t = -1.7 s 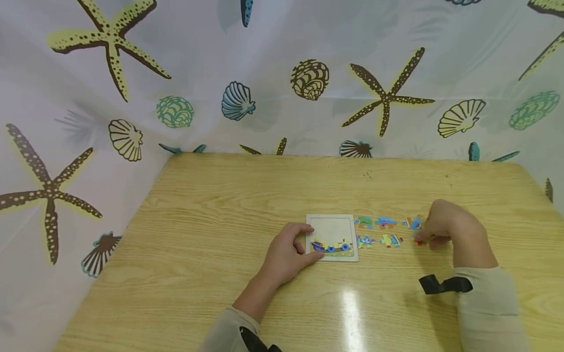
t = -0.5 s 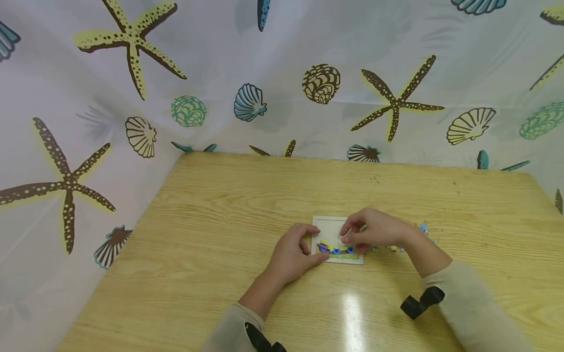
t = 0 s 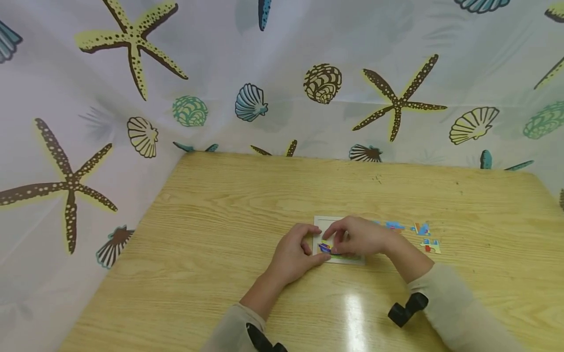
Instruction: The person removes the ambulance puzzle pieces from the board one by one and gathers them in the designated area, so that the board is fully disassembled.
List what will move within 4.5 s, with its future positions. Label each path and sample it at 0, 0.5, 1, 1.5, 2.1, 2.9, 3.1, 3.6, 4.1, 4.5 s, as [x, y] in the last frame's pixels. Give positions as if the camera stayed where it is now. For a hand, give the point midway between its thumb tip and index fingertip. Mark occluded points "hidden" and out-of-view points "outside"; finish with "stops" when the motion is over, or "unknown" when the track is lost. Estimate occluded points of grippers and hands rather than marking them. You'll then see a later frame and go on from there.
purple and yellow puzzle piece: [325, 248] [326, 247] [329, 247] [346, 250] [375, 262] stops
right hand: [310, 239] [309, 239] [311, 236] [327, 239] [352, 248] [352, 251] [343, 245] [325, 243] stops

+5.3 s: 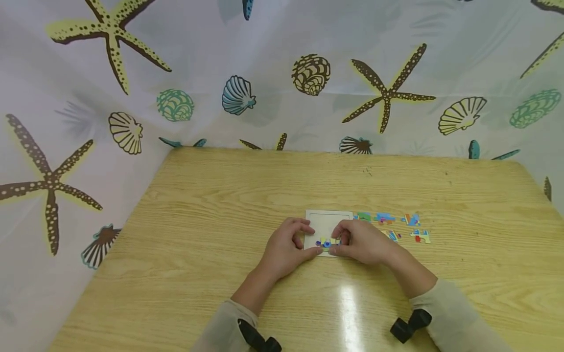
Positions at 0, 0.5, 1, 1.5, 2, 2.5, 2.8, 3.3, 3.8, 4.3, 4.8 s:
puzzle piece with blue wheel and purple tab: [327, 244] [328, 245] [345, 241] [364, 249] [391, 255] [396, 257] stops
right hand: [313, 238] [315, 235] [329, 233] [345, 239] [368, 244] [373, 245] [357, 240] [322, 233] [322, 236] [322, 234] [328, 234]

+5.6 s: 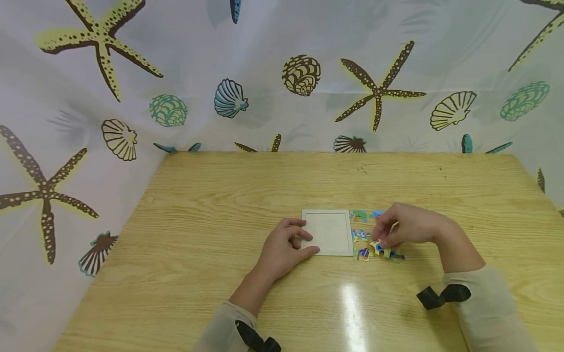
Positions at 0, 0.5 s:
yellow-green corner puzzle piece with blue wheel: [379, 246] [400, 246]
right hand: [354, 236] [372, 235]

